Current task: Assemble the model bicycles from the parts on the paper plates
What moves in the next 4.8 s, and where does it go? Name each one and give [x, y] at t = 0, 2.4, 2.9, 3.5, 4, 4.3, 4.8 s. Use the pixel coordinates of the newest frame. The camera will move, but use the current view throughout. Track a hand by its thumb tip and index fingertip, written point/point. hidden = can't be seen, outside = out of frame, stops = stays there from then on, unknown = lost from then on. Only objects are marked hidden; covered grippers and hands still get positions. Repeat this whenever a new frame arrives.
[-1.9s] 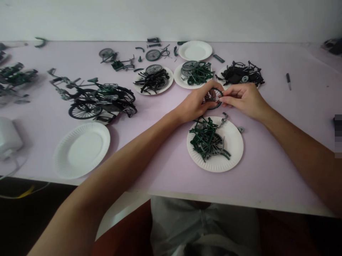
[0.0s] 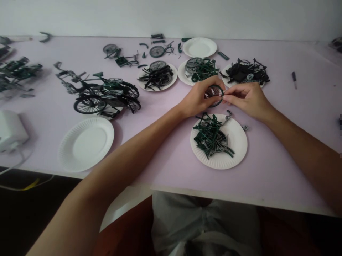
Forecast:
spoked model wheel with black tire: [214, 95] [203, 100] stops
silver spoked model wheel: [219, 142] [219, 142] [219, 136] [230, 125] [235, 132] [244, 124] [251, 118]
left hand: [221, 99]/[224, 92] [210, 89]/[212, 91] [208, 84]/[209, 88] [222, 99]/[224, 105] [219, 126]/[227, 123] [224, 119]/[220, 120] [212, 118]/[209, 123]
right hand: [222, 98]/[222, 99] [238, 148]/[232, 145] [226, 142]/[223, 138] [242, 129]/[241, 125] [245, 129]/[243, 128] [251, 122]/[249, 119] [260, 110]/[256, 106]

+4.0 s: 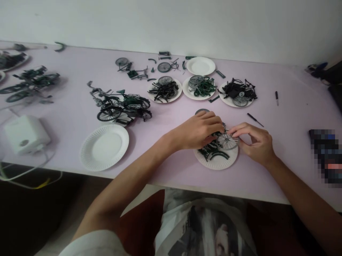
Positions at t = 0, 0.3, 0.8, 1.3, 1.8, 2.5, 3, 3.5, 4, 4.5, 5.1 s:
silver spoked model wheel: [228, 140] [235, 134] [240, 130] [239, 131] [240, 131] [234, 130] [232, 132] [230, 134] [233, 132] stops
curved green rim segment: hidden hidden hidden hidden [221, 120] [232, 124] [231, 126] [231, 128] [233, 124] [233, 120] [232, 121]
left hand: [215, 135]/[222, 133] [219, 130]/[216, 131] [210, 129]/[208, 132] [212, 131]/[210, 135] [212, 126]/[213, 126] [225, 128]/[227, 127] [226, 129]/[225, 128] [228, 130]/[225, 130] [227, 128]/[225, 130] [227, 124]/[223, 129] [232, 126]/[222, 130]
right hand: [235, 138]/[233, 138] [240, 133]/[238, 131] [247, 124]/[244, 121] [245, 125]/[241, 124] [243, 125]/[243, 122] [236, 130]/[239, 119] [235, 130]/[234, 124] [234, 132]/[233, 127] [232, 135]/[236, 120] [230, 138]/[236, 117] [229, 140]/[237, 116]

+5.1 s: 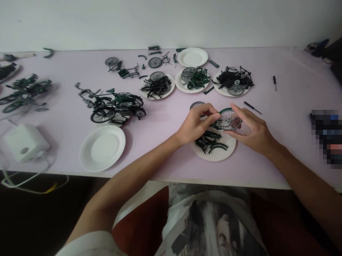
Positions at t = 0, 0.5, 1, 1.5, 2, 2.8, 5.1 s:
silver spoked model wheel: [228, 119] [229, 120] [229, 121] [229, 122] [229, 127] [225, 130] [244, 102]
curved green rim segment: [227, 110] [227, 109] [227, 112] [228, 112] [230, 118] [231, 120] [248, 93]
left hand: [225, 114]/[217, 120] [226, 113]/[216, 120] [226, 116]/[217, 121] [224, 116]/[216, 121] [224, 120]/[219, 123] [225, 115]/[217, 123] [193, 189]/[204, 183]
right hand: [226, 130]/[230, 103] [225, 131]/[232, 103] [224, 134]/[231, 105] [224, 134]/[229, 107] [221, 143]/[229, 116] [218, 146]/[228, 113] [236, 110]/[247, 93]

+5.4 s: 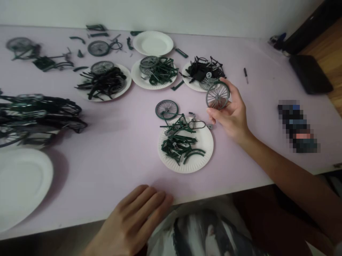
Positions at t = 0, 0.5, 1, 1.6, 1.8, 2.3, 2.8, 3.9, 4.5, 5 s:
silver spoked model wheel: [218, 96] [215, 108] [219, 111] [214, 114] [214, 112] [215, 111] [214, 111] [197, 114] [196, 118] [195, 120]
curved green rim segment: [222, 83] [219, 96] [222, 106] [218, 104] [217, 105] [218, 104] [218, 101] hidden hidden hidden
curved green rim segment: [192, 154] [192, 154] [192, 154] [192, 154] [192, 154] [191, 142] [189, 130] [186, 104] [184, 107] [184, 112]
left hand: [155, 212]/[170, 201] [160, 191]/[165, 189] [160, 190]/[165, 189] [161, 191]/[165, 189] [171, 189]/[178, 185] [195, 157]/[197, 160] [183, 131]/[188, 130] [186, 106]/[179, 108] [187, 110]/[178, 112] [189, 114]/[180, 115]
right hand: [206, 110]/[219, 82] [202, 120]/[216, 97] [209, 121]/[215, 104] [203, 124]/[202, 106] [205, 122]/[202, 108] [206, 118]/[204, 106] [201, 119]/[205, 103] [187, 121]/[184, 97] [183, 130]/[183, 102] [183, 132]/[183, 109]

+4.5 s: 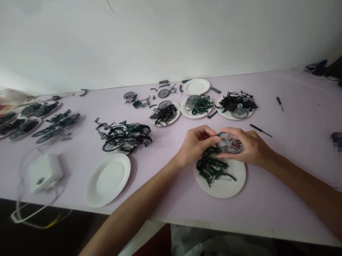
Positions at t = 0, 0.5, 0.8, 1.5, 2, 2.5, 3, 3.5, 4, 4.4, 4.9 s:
silver spoked model wheel: [230, 144] [229, 146] [229, 142] [229, 145] [231, 144] [231, 143] [223, 143] [226, 148] [236, 132] [235, 133] [237, 136]
left hand: [224, 138]/[215, 138] [225, 141]/[216, 140] [223, 137]/[216, 137] [224, 139]/[218, 139] [226, 141]/[220, 139] [225, 141]/[218, 142] [217, 133]/[212, 137] [214, 130]/[213, 140] [183, 116]/[180, 144] [181, 123]/[184, 150] [208, 142]/[193, 158]
right hand: [218, 153]/[219, 131] [218, 155]/[219, 136] [219, 152]/[221, 128] [219, 155]/[220, 132] [219, 152]/[224, 133] [220, 150]/[227, 132] [218, 156]/[220, 131] [218, 161]/[221, 136] [224, 143]/[234, 119] [224, 144]/[233, 120] [225, 146]/[233, 123]

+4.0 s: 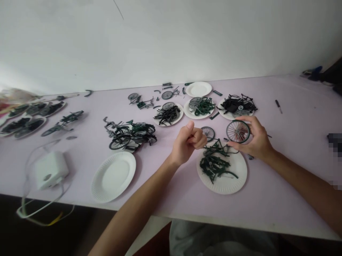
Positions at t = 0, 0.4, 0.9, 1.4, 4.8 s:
curved green rim segment: [230, 172] [230, 172] [230, 172] hidden [202, 150]
left hand: [193, 115]/[187, 141] [191, 121]/[190, 147] [214, 138]/[198, 155] [237, 172]/[230, 173] [197, 151]/[209, 148]
right hand: [227, 142]/[236, 120] [226, 143]/[235, 121] [227, 145]/[235, 124] [226, 147]/[234, 125] [225, 146]/[229, 124]

